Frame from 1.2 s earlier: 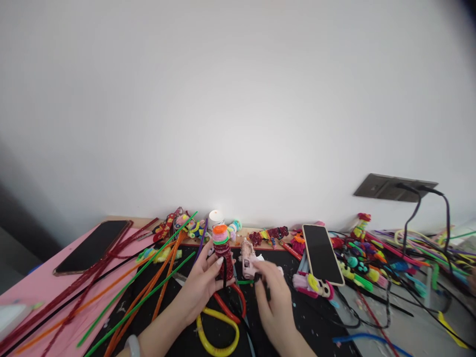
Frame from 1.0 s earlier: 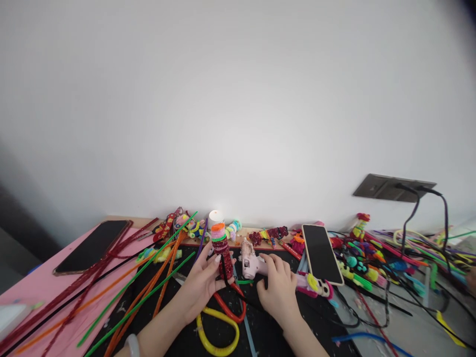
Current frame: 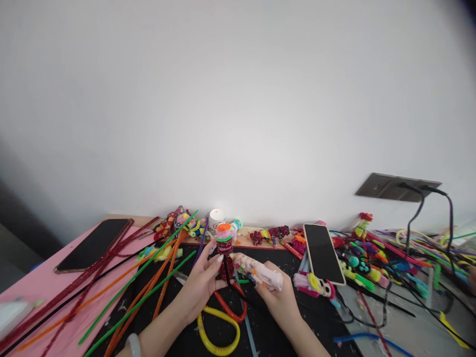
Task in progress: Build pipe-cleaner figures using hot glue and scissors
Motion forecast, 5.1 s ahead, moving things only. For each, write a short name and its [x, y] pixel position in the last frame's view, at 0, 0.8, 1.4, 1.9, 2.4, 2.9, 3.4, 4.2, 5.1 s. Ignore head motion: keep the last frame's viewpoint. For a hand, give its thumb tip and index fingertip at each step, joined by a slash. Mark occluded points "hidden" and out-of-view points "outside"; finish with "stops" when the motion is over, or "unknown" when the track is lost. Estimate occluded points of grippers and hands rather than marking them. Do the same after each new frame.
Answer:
dark red pipe-cleaner figure with orange top: [225, 253] [225, 253] [226, 252] [226, 252] [226, 253] [225, 253] [230, 258] [232, 263] [235, 270]
pale pink hot glue gun: [258, 272] [258, 269] [258, 267] [259, 266] [264, 260] [256, 259] [257, 267] stops
black pipe cleaner: [246, 299] [246, 300] [246, 302] [245, 305] [245, 307] [247, 303] [266, 318] [269, 289] [271, 278]
left hand: [225, 255]/[216, 236] [225, 256]/[217, 236] [225, 256]/[216, 237] [223, 257]/[216, 238] [223, 256]/[216, 238] [223, 257]/[216, 237] [227, 259]/[221, 237] [229, 266]/[225, 241] [232, 270]/[229, 243]
right hand: [257, 279]/[265, 286] [257, 279]/[261, 282] [258, 278]/[258, 280] [259, 277]/[257, 274] [264, 269]/[264, 266] [260, 275]/[260, 253] [244, 298]/[246, 298] [260, 272]/[262, 287] [259, 273]/[260, 286]

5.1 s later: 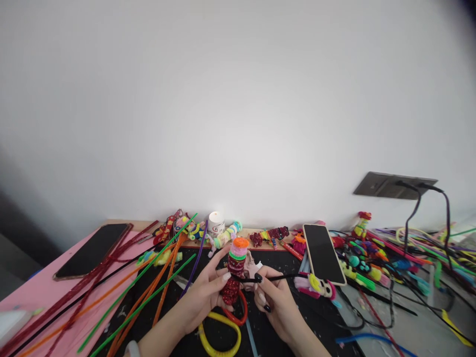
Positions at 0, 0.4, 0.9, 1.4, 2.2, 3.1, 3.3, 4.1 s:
dark red pipe-cleaner figure with orange top: [234, 272] [236, 275] [237, 280] [239, 284] [241, 291] [244, 296] [248, 300] [251, 309]
black pipe cleaner: [271, 279] [268, 276] [267, 275] [272, 277] [273, 276] [274, 262] [273, 261] [269, 264]
left hand: [231, 272]/[229, 245] [233, 276]/[233, 248] [232, 280]/[237, 253] [233, 287]/[239, 257] [236, 294]/[236, 255] [238, 302]/[239, 256] [239, 308]/[240, 257] [242, 310]/[242, 260]
right hand: [258, 274]/[260, 287] [259, 272]/[261, 284] [255, 274]/[256, 286] [249, 278]/[249, 286] [247, 280]/[245, 284] [246, 285]/[255, 290] [246, 287]/[255, 291] [251, 280]/[254, 287]

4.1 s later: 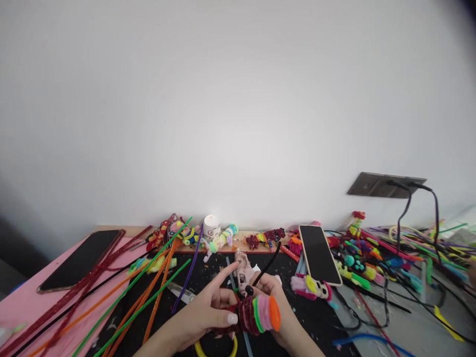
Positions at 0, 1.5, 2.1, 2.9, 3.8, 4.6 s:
dark red pipe-cleaner figure with orange top: [248, 315] [235, 283] [237, 282] [236, 282] [237, 282] [233, 287]
black pipe cleaner: [266, 268] [275, 306] [273, 312] [270, 321] [275, 321] [277, 305]
left hand: [238, 317]/[238, 264] [229, 291]/[231, 267] [230, 294]/[234, 265] [230, 292]/[237, 276] stops
right hand: [247, 285]/[250, 292] [252, 289]/[244, 289] [251, 295]/[244, 296] [246, 292]/[245, 299] [248, 293]/[245, 300] [252, 291]/[245, 296]

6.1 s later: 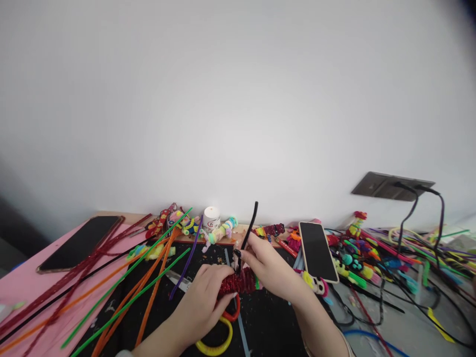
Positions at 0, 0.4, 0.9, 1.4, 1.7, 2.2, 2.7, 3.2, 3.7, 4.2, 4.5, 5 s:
dark red pipe-cleaner figure with orange top: [240, 282] [242, 286] [243, 285] [242, 286] [242, 287] [246, 289] [245, 285] [243, 281] [226, 255] stops
pale pink hot glue gun: [237, 259] [237, 259] [237, 259] [237, 259] [237, 259] [237, 259] [237, 259] [237, 259] [248, 271] [264, 262] [250, 270] [245, 270]
black pipe cleaner: [250, 234] [248, 234] [249, 235] [245, 240] [245, 242] [245, 239] [245, 239] [244, 238] [214, 223] [219, 218] [222, 221] [225, 221]
left hand: [229, 290]/[236, 275] [231, 293]/[239, 280] [230, 291]/[238, 278] [229, 293]/[238, 275] [230, 294]/[240, 282] [230, 295]/[241, 286] [227, 292]/[239, 279] [227, 289]/[237, 274] [215, 267]/[217, 252] [213, 265]/[220, 251] [214, 264]/[221, 252] [212, 265]/[223, 253]

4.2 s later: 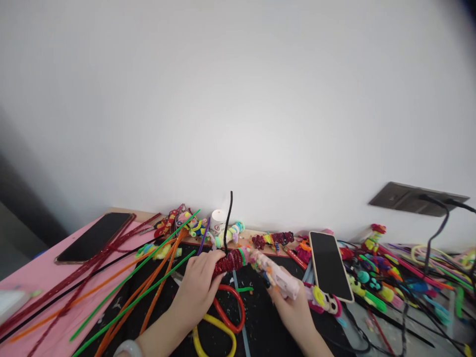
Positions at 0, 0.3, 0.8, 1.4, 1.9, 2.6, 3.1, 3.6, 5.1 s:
dark red pipe-cleaner figure with orange top: [231, 261] [231, 262] [232, 263] [233, 263] [233, 263] [231, 263] [230, 260] [226, 256] [229, 270]
pale pink hot glue gun: [274, 274] [260, 282] [255, 281] [257, 282] [257, 282] [257, 282] [254, 283] [269, 268] hidden
black pipe cleaner: [227, 222] [229, 225] [232, 225] [234, 226] [235, 226] [232, 227] [228, 223] [218, 222] [262, 272]
right hand: [270, 283]/[267, 280] [258, 292]/[260, 297] [255, 292]/[258, 298] [257, 290]/[260, 297] [258, 289]/[263, 300] [258, 290]/[261, 299] [256, 291]/[260, 300] [271, 278]/[268, 268] [248, 269]/[247, 280]

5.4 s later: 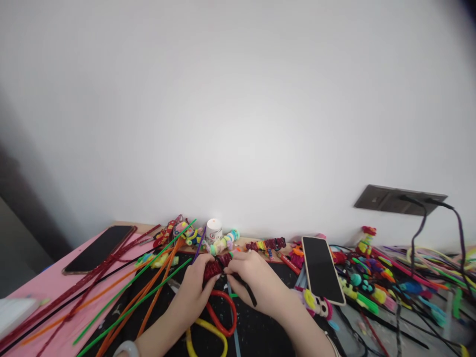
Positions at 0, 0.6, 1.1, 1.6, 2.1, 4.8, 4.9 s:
black pipe cleaner: [242, 283] [238, 285] [238, 285] [239, 285] [239, 285] [212, 227] [215, 226]
right hand: [234, 276]/[234, 285] [233, 279]/[233, 289] [232, 279]/[232, 288] [232, 279]/[233, 289] [232, 279]/[234, 289] [263, 268]/[263, 256] [265, 289]/[261, 266]

